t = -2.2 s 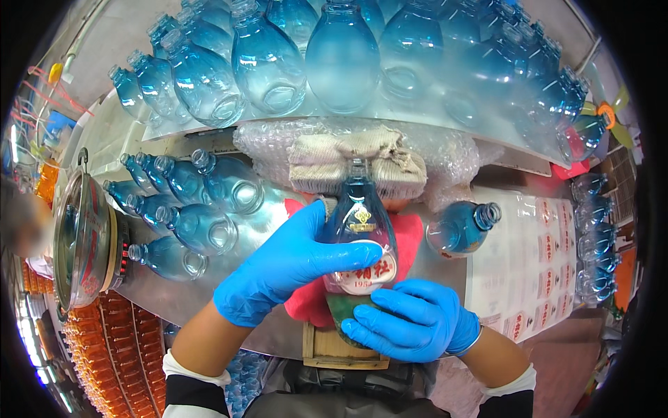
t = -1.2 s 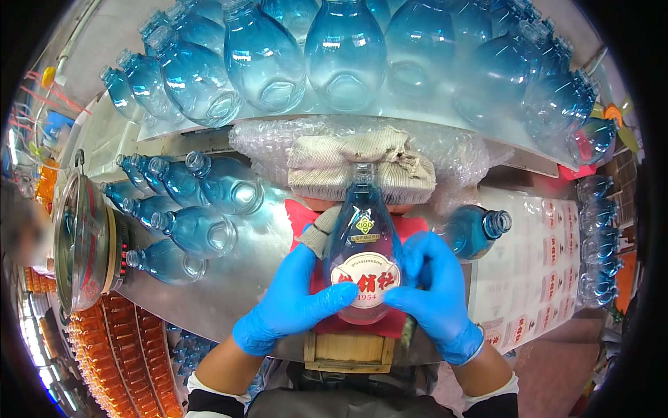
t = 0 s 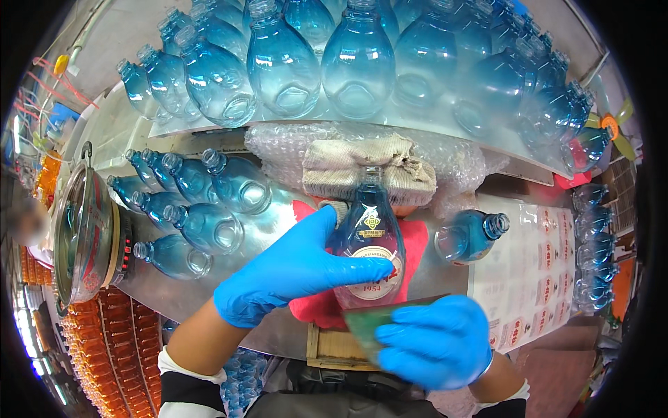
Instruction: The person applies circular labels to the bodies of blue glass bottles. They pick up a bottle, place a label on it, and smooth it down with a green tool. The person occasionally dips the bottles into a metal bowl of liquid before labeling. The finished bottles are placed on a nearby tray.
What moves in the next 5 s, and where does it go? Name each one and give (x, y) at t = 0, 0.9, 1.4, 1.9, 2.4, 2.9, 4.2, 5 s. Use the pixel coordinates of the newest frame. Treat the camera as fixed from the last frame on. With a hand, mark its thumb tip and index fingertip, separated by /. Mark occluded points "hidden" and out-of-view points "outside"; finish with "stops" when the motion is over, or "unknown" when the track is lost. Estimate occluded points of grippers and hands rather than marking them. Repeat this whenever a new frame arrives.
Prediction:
flat green scraper: (374, 324) (387, 311) (387, 172) (380, 332) (422, 291) (364, 326) (418, 317) (412, 312)
left hand: (386, 264)/(379, 224) (359, 182)/(380, 210) (378, 301)/(362, 215) (361, 273)/(351, 210) (352, 303)/(331, 222) (376, 308)/(334, 216) (349, 275)/(344, 217) (347, 259)/(355, 214)
right hand: (391, 354)/(386, 348) (379, 314)/(372, 299) (373, 186)/(389, 158) (393, 349)/(391, 349) (412, 300)/(441, 272) (363, 353)/(345, 352) (376, 281)/(379, 207) (385, 264)/(388, 205)

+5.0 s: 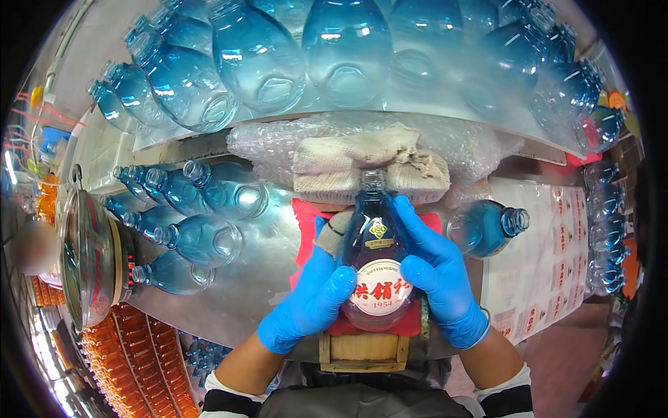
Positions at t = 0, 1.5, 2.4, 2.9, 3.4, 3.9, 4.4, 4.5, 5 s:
blue glass bottle with round label: (377, 256) (379, 251) (384, 261) (375, 264) (382, 248) (377, 243) (380, 245) (381, 247) (369, 254)
flat green scraper: (425, 319) (438, 318) (379, 239) (430, 295) (458, 327) (472, 299) (458, 318) (456, 315) (430, 280)
left hand: (351, 270)/(358, 211) (352, 282)/(360, 205) (415, 319)/(345, 252) (407, 326)/(320, 240) (386, 320)/(364, 280) (377, 308)/(360, 277) (382, 304)/(352, 254) (380, 305)/(355, 256) (370, 305)/(331, 251)
right hand: (394, 269)/(394, 201) (407, 274)/(406, 199) (374, 255)/(358, 222) (395, 286)/(354, 279) (438, 332)/(447, 322) (467, 302)/(487, 289) (444, 321)/(466, 316) (442, 320)/(463, 316) (432, 276)/(464, 255)

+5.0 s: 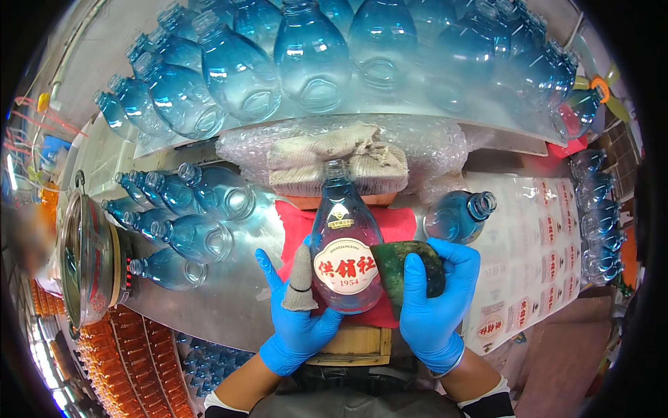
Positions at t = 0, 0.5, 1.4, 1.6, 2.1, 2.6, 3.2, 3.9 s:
blue glass bottle with round label: (344, 246) (337, 244) (340, 245) (340, 243) (347, 242) (354, 242) stops
flat green scraper: (402, 268) (381, 308) (426, 302) (402, 298) (415, 278) (370, 241) (391, 343) (413, 331)
left hand: (349, 297)/(307, 242) (342, 303)/(310, 238) (344, 299)/(300, 230) (346, 299)/(298, 227) (360, 301)/(311, 224) (365, 298)/(318, 227) (358, 302)/(353, 265) (360, 297)/(342, 246)
right hand: (404, 263)/(434, 242) (351, 249)/(386, 256) (377, 271)/(387, 247) (359, 260)/(382, 244) (437, 230)/(415, 250) (369, 233)/(377, 207) (380, 355)/(386, 345) (394, 337)/(404, 331)

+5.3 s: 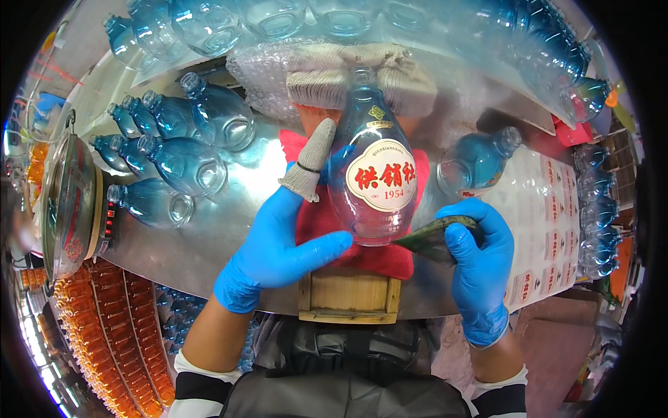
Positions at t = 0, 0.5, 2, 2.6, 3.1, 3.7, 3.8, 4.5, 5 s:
blue glass bottle with round label: (374, 165) (371, 168) (358, 173) (354, 179) (343, 183) (362, 169) (362, 171) (449, 285) (514, 391)
flat green scraper: (433, 238) (361, 271) (453, 229) (418, 245) (424, 236) (423, 157) (436, 148) (557, 283) outside
left hand: (356, 242)/(324, 128) (371, 236)/(331, 150) (373, 237)/(298, 139) (362, 257)/(349, 166) (360, 257)/(300, 165) (373, 251)/(319, 142) (372, 254)/(321, 140) (392, 379)/(426, 230) (456, 393)/(495, 331)
right hand: (440, 229)/(446, 213) (358, 307)/(348, 300) (483, 192)/(455, 196) (385, 174)/(393, 179) (434, 182)/(412, 197) (432, 155)/(438, 133) (444, 142)/(450, 123) (548, 173)/(506, 187) (525, 404)/(533, 396)

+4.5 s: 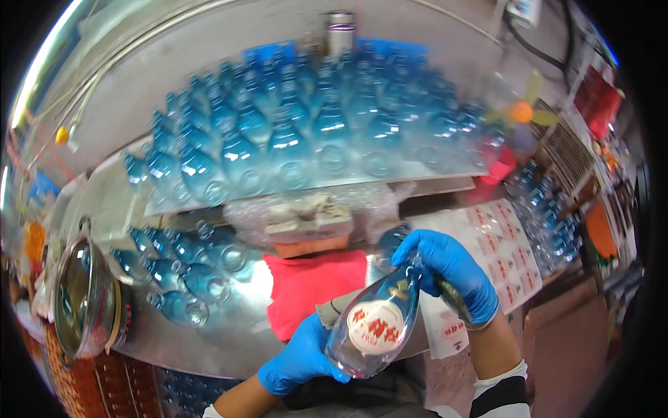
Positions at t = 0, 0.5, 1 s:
blue glass bottle with round label: (376, 322) (499, 384) (481, 380)
flat green scraper: (453, 299) (521, 409) (468, 397)
left hand: (360, 380)/(363, 299) (444, 403)/(463, 351) (459, 316)/(465, 305)
right hand: (417, 245)/(398, 261) (522, 389)/(528, 381) (483, 380)/(485, 383)

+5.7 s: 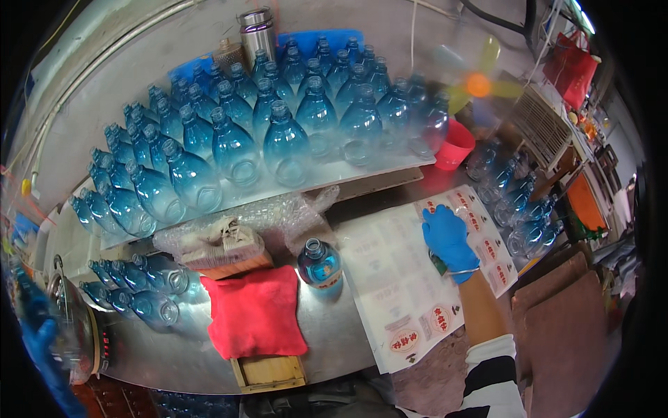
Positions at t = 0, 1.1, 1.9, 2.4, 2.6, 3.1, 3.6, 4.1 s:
flat green scraper: (437, 262) (469, 210) (404, 270) (294, 342) (280, 333) (286, 337) (285, 354) (289, 356)
blue glass bottle: (31, 301) (240, 293) (232, 286) (240, 287) (241, 291) stops
round white and red label: hidden (454, 206) (437, 267) (256, 329) (246, 311) (250, 309) stops
left hand: (44, 319)/(35, 292) (240, 302)/(216, 271) (259, 313)/(220, 263) (251, 300)/(234, 265) (238, 311)/(228, 272) (236, 308)/(229, 273) (233, 284)/(236, 269) (231, 280)/(237, 270)
right hand: (429, 224)/(429, 214) (447, 209)/(446, 193) (440, 247)/(430, 241) (253, 310)/(252, 302) (243, 291)/(241, 284) (259, 312)/(278, 307) (261, 321)/(274, 315) (264, 319)/(274, 309)

